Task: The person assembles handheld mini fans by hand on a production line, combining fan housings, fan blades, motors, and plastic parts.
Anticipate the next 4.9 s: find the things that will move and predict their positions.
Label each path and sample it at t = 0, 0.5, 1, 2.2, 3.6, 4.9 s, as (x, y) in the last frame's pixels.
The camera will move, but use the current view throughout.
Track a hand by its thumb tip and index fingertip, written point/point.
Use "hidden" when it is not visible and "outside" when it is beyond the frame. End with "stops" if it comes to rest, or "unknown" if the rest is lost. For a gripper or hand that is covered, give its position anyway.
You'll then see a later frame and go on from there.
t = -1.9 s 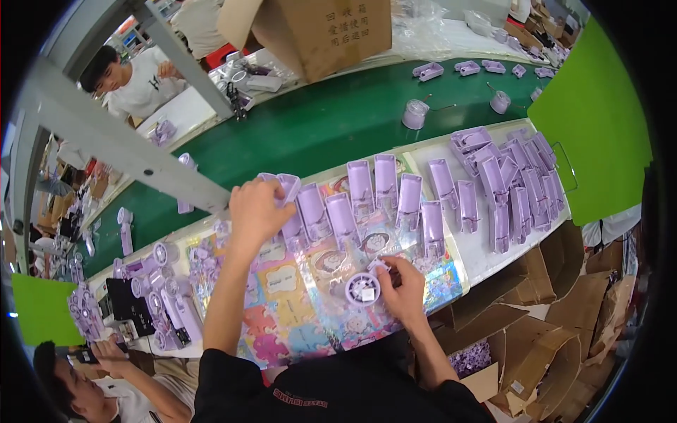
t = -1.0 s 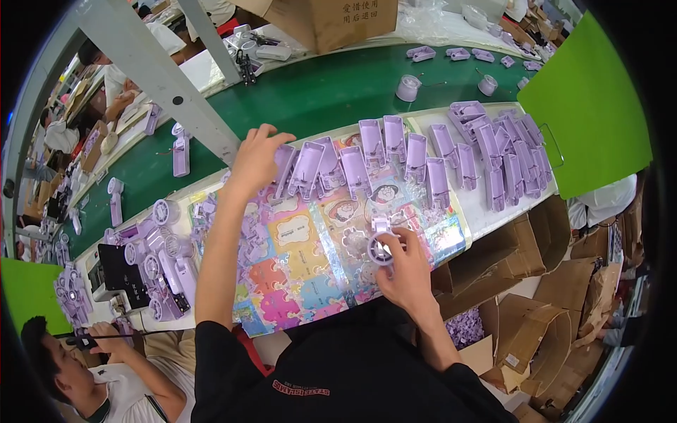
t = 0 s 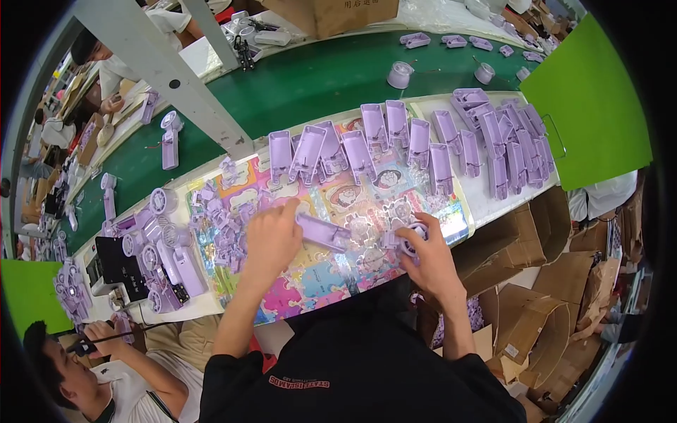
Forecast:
round purple fan head: (413, 238) (392, 227) (372, 236) (273, 72) (224, 93) (224, 93)
purple fan handle housing: (322, 232) (343, 233) (337, 244) hidden (218, 125) (218, 125)
round purple fan head: (400, 74) (400, 74) (400, 74) (400, 74) (275, 278) (305, 263)
small purple hinge piece: hidden hidden hidden hidden (283, 198) (318, 238)
left hand: (289, 223)/(294, 204) (337, 252)/(335, 207) (347, 260)/(349, 224) (286, 69)/(274, 58) (266, 282)/(281, 246) (306, 262)/(305, 238)
right hand: (402, 256)/(399, 233) (384, 247)/(375, 221) (380, 249)/(362, 223) (395, 211)/(397, 205) (288, 218)/(278, 204) (322, 245)/(316, 228)

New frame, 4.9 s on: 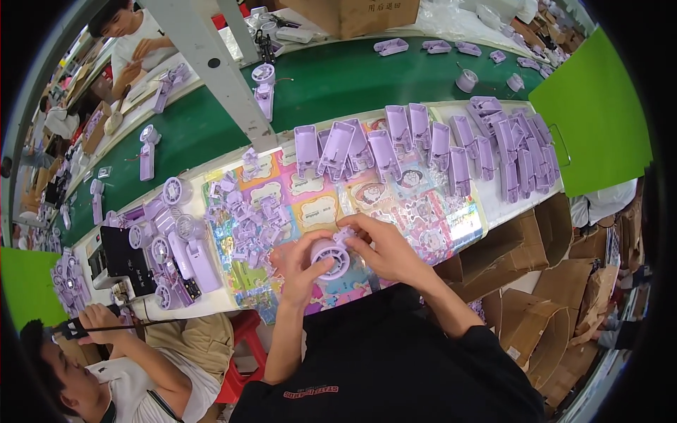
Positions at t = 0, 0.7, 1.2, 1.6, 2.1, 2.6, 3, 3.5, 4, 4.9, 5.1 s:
round purple fan head: (330, 259) (365, 255) (400, 219) (421, 239) (425, 233) (419, 226) (419, 223) (363, 71) (281, 74) (252, 85) (252, 85)
purple fan handle housing: (336, 148) (336, 148) (333, 149) (356, 180) (372, 226) (371, 223) (374, 219) (340, 116) (287, 104) (254, 111) (254, 111)
small purple hinge piece: (344, 234) (376, 227) (393, 203) (408, 221) (397, 230) (391, 225) (396, 219) (352, 93) (283, 86) (253, 98) (253, 98)
purple fan handle housing: (391, 47) (391, 47) (391, 47) (391, 47) (391, 47) (391, 47) (391, 47) (391, 47) (391, 47) (405, 63) (414, 56)
left hand: (331, 258)/(329, 233) (344, 220)/(348, 215) (310, 158)/(345, 148) (342, 184)/(359, 156) (362, 243)/(380, 210) (380, 245)/(384, 216) (388, 235)/(390, 214) (351, 104)/(347, 98) (281, 88)/(258, 85) (385, 75)/(384, 61) (405, 67)/(400, 53)
right hand: (349, 240)/(342, 223) (377, 229)/(371, 221) (382, 224)/(396, 192) (411, 253)/(419, 220) (417, 253)/(404, 226) (412, 245)/(400, 223) (411, 240)/(401, 222) (409, 221)/(413, 203) (359, 240)/(349, 227) (282, 264)/(272, 259) (269, 267)/(252, 257)

